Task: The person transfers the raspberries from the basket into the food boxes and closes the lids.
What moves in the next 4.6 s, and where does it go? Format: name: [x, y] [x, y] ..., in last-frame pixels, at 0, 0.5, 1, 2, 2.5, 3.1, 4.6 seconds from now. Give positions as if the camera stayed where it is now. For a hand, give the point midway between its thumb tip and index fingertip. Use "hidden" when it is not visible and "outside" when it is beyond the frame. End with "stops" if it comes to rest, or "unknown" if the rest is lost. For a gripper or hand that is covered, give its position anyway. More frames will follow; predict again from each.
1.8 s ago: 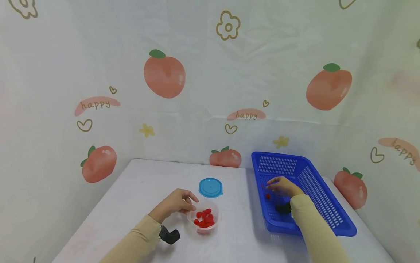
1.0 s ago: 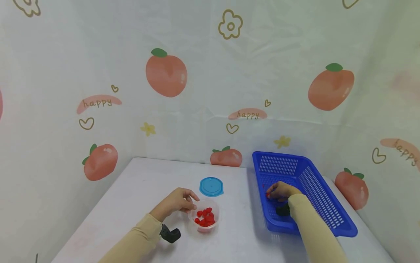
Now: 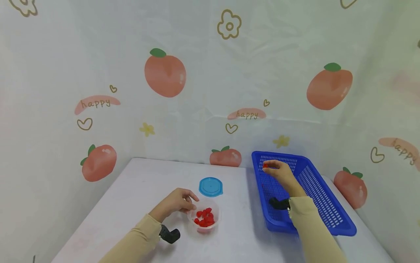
red raspberry: [265, 166] [246, 173] [223, 199] [215, 214] stops
right hand: [262, 167] [242, 174] [219, 201] [210, 216] [211, 216] [253, 162] [262, 191]

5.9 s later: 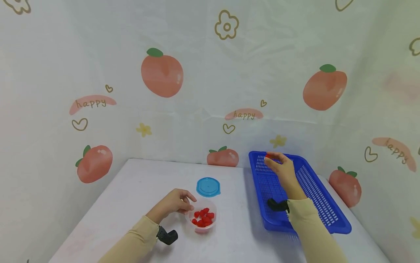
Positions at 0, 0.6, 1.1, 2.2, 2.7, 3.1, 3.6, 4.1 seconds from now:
red raspberry: [269, 156] [239, 175] [218, 199] [211, 211] [209, 218] hidden hidden hidden
left hand: [193, 206] [193, 206] [193, 206] [193, 206] [192, 206] [193, 206] [190, 197] [196, 176]
right hand: [264, 157] [236, 177] [214, 201] [207, 212] [207, 213] [208, 210] [212, 190] [215, 173]

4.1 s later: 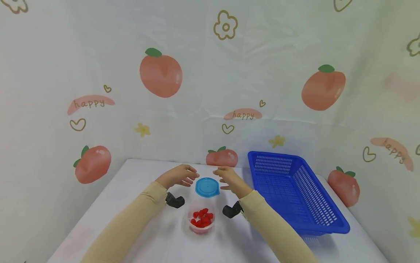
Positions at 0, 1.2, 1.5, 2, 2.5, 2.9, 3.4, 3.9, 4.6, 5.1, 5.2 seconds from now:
round blue lid: [207, 187] [207, 187] [207, 188] [207, 187] [206, 183] [206, 179] [205, 180] [204, 179] [204, 185] [206, 187] [206, 188]
left hand: [195, 176] [192, 181] [194, 183] [194, 183] [193, 182] [192, 179] [191, 177] [189, 179] [189, 186] stops
right hand: [214, 173] [218, 185] [216, 188] [216, 188] [216, 185] [215, 180] [214, 183] stops

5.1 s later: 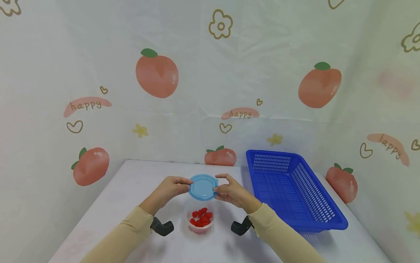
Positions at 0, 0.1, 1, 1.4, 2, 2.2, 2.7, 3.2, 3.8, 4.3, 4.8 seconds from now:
round blue lid: [203, 187] [203, 188] [201, 203] [200, 207] [200, 210] stops
left hand: [189, 187] [189, 187] [186, 199] [187, 203] stops
right hand: [213, 184] [213, 185] [211, 200] [211, 204] [211, 207] stops

